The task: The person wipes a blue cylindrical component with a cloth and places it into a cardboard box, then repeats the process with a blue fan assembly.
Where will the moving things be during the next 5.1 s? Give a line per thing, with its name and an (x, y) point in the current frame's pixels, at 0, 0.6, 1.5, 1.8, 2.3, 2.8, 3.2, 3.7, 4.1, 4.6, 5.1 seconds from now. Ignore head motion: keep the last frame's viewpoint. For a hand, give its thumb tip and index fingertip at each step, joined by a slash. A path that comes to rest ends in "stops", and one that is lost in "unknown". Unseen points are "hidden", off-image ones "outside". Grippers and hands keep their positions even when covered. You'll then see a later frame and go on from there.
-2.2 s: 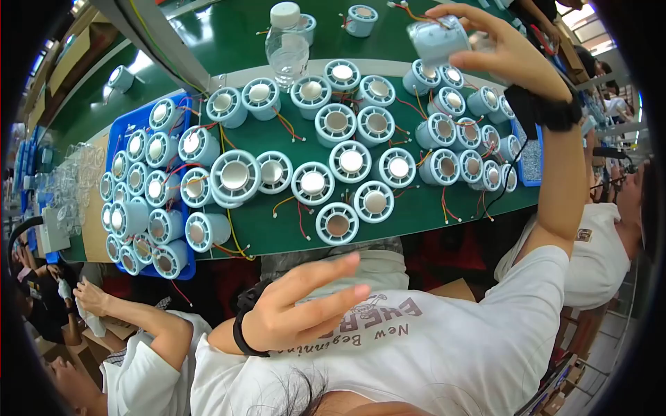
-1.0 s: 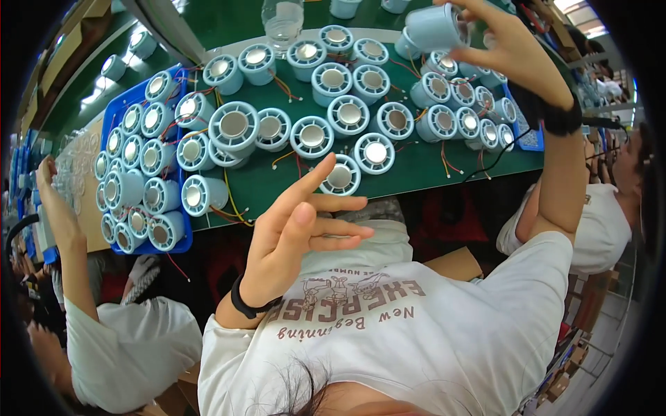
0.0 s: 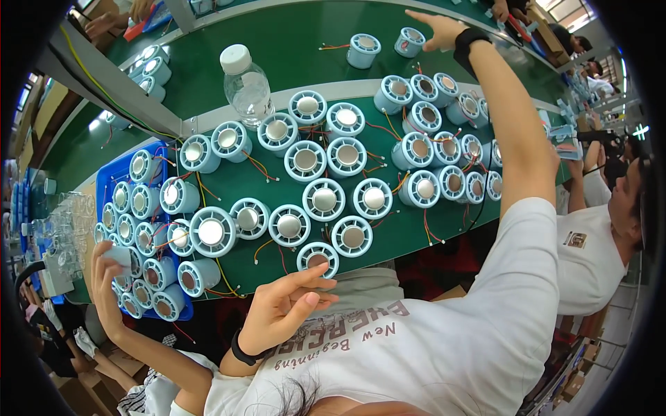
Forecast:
light blue cylindrical fan unit: (410, 42) (410, 111) (384, 237) (496, 119) (524, 147) (513, 176) (506, 180) stops
light blue cylindrical fan unit: (480, 112) (480, 112) (480, 112) (480, 112) (480, 112) (480, 112) (486, 110) (428, 206) (360, 293) (267, 281) (255, 277)
light blue cylindrical fan unit: (363, 50) (363, 50) (363, 50) (363, 50) (363, 50) (363, 50) (363, 50) (363, 50) (363, 50) (363, 50) (497, 74)
small white cloth: hidden (464, 99) (447, 212) hidden hidden hidden hidden (474, 182) (413, 284) hidden hidden
left hand: (314, 295)/(324, 265) (344, 322)/(341, 269) (309, 301)/(336, 253) (322, 296)/(334, 249) (322, 301)/(338, 267) (336, 295)/(351, 265) (332, 297)/(348, 268) (377, 307)/(350, 232) (372, 332)/(325, 239) (293, 296)/(246, 267) (278, 283)/(226, 280)
right hand: (425, 47)/(406, 14) (434, 138)/(406, 84) (413, 251)/(382, 184) (494, 116)/(510, 114) (519, 144)/(534, 140) (511, 170)/(512, 140) (488, 117)/(478, 93) (457, 213)/(427, 151) (383, 281)/(347, 237) (517, 63)/(494, 52) (489, 66)/(504, 53)

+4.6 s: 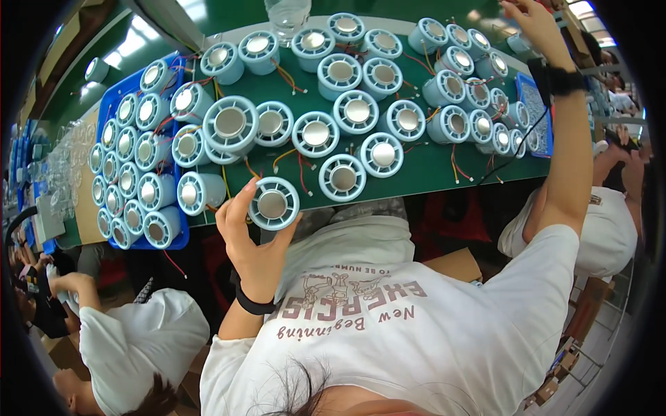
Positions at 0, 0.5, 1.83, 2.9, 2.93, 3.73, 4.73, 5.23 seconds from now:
light blue cylindrical fan unit: (274, 203) (259, 203) (269, 181) stops
light blue cylindrical fan unit: (518, 43) (517, 44) (413, 204) (509, 67) stops
light blue cylindrical fan unit: hidden outside outside outside outside outside (421, 167) (518, 75)
left hand: (301, 225)/(252, 184) (282, 216)/(226, 207) (418, 267)/(355, 146) (381, 306)/(391, 241) (379, 296)/(386, 235) (366, 270)/(388, 226) (389, 206)/(380, 145) (336, 202)/(347, 158)
right hand: (543, 19)/(521, 6) (509, 37)/(525, 29) (428, 126)/(410, 124) (505, 80)/(502, 53) (508, 78)/(504, 50) (464, 3)/outside (462, 207)/(435, 109) (513, 93)/(521, 61)

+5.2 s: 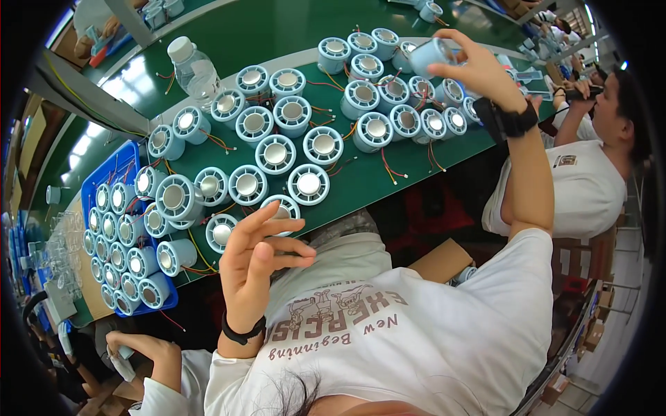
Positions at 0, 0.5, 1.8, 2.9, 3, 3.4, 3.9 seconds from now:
light blue cylindrical fan unit: (432, 57) (442, 68) stops
light blue cylindrical fan unit: (150, 81) (150, 81) (349, 215) (352, 224) (356, 224) (434, 150) (438, 136)
small white cloth: hidden hidden (412, 244) (390, 234) (394, 235) hidden hidden
left hand: (262, 241)/(270, 200) (255, 242)/(266, 213) (310, 298)/(298, 264) (293, 217)/(356, 230) (306, 217)/(361, 225) (345, 233)/(371, 223) (350, 241)/(372, 231)
right hand: (433, 77)/(433, 41) (435, 74)/(448, 56) (362, 241)/(361, 178) (368, 258)/(349, 192) (365, 258)/(359, 190) (418, 157)/(441, 145) (424, 145)/(453, 136)

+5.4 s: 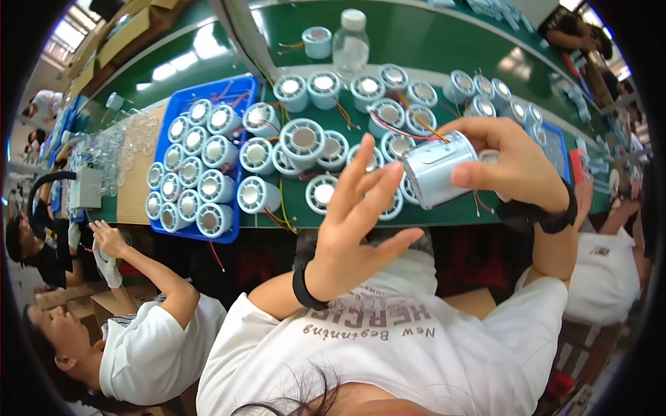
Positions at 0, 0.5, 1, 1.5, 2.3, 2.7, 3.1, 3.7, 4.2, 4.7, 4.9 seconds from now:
light blue cylindrical fan unit: (441, 170) (415, 200) (426, 223) (501, 198) (502, 185) stops
light blue cylindrical fan unit: (316, 42) (316, 42) (316, 42) (316, 42) (316, 42) (427, 54) (444, 75) (420, 206) (411, 223) (571, 172) (550, 206)
small white cloth: (491, 162) (485, 198) (472, 222) hidden hidden hidden (493, 81) (508, 214) (474, 216) hidden hidden
left hand: (408, 228)/(400, 160) (381, 212)/(404, 186) (383, 198)/(426, 241) (395, 223)/(421, 251) (412, 265)/(430, 257) (383, 259)/(407, 241) (400, 257)/(401, 193) (387, 213)/(416, 184) (377, 203)/(427, 214) (371, 211)/(408, 213) (381, 216)/(413, 222)
right hand: (450, 179)/(440, 145) (459, 229)/(432, 156) (438, 257)/(436, 186) (490, 203)/(513, 191) (496, 97)/(503, 63) (434, 67)/(418, 38) (465, 96)/(446, 45) (473, 228)/(441, 149) (442, 250)/(418, 177) (556, 173)/(574, 152) (538, 213)/(558, 196)

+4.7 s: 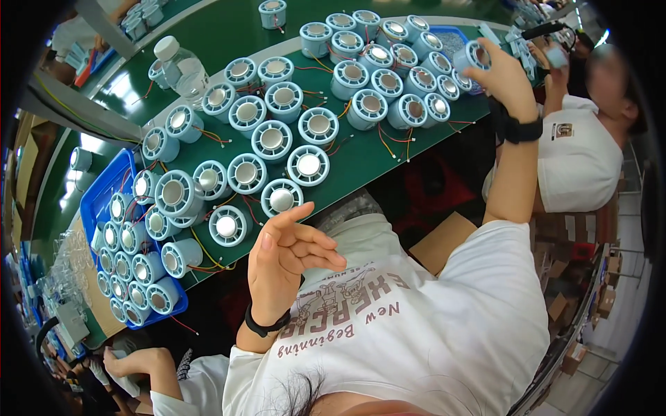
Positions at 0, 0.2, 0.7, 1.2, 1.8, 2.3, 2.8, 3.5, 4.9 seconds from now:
light blue cylindrical fan unit: (473, 59) (472, 108) (463, 109) (430, 10) hidden hidden hidden hidden hidden
light blue cylindrical fan unit: (273, 12) (273, 12) (273, 12) (273, 12) (273, 12) outside (319, 154) (268, 117) (302, 52)
light blue cylindrical fan unit: (160, 73) (160, 73) (160, 73) (160, 73) (160, 73) (160, 73) (160, 73) (160, 73) outside
small white cloth: hidden hidden hidden hidden outside (365, 10) (363, 118) hidden hidden
left hand: (260, 230)/(306, 204) (273, 227)/(317, 210) (294, 220)/(333, 208) (313, 227)/(341, 213) (316, 229)/(331, 209) (334, 250)/(342, 226) (287, 193)/(304, 153) (297, 210)/(253, 201) (314, 236)/(329, 223)
right hand: (464, 67)/(475, 37) (465, 116)/(479, 89) (455, 123)/(470, 100) (431, 23)/(444, 3) outside outside (357, 176)/(295, 105) (306, 133)/(274, 72) (342, 4)/outside

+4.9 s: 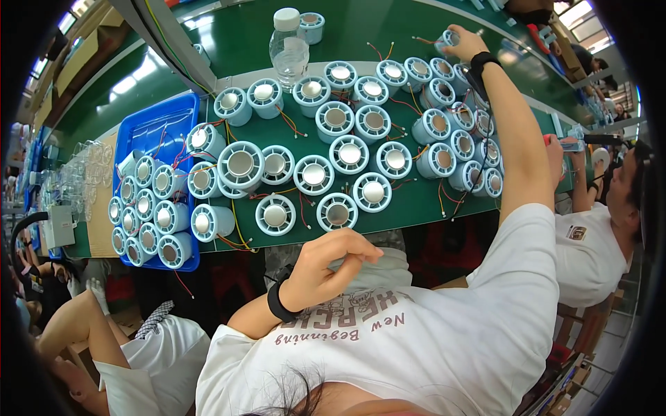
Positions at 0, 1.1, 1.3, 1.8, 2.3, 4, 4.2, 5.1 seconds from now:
light blue cylindrical fan unit: (447, 42) (392, 255) (421, 241) (417, 246) (416, 186) hidden hidden (356, 208)
light blue cylindrical fan unit: (310, 27) hidden hidden hidden hidden (355, 204) (357, 215) (388, 155)
small white cloth: hidden (427, 260) (432, 273) (429, 239) (426, 213) (421, 211) (419, 229) (443, 157)
left hand: (354, 257)/(375, 252) (358, 248)/(378, 218) (387, 266)/(391, 227) (397, 285)/(391, 218) (388, 269)/(396, 231) (334, 252)/(338, 195) (359, 278)/(309, 202) (343, 258)/(289, 192)
right hand: (444, 48)/(447, 27) (389, 279)/(403, 204) (417, 266)/(423, 196) (430, 278)/(413, 214) (399, 202)/(436, 176) (364, 208)/(345, 157) (371, 219)/(352, 180) (425, 180)/(369, 152)

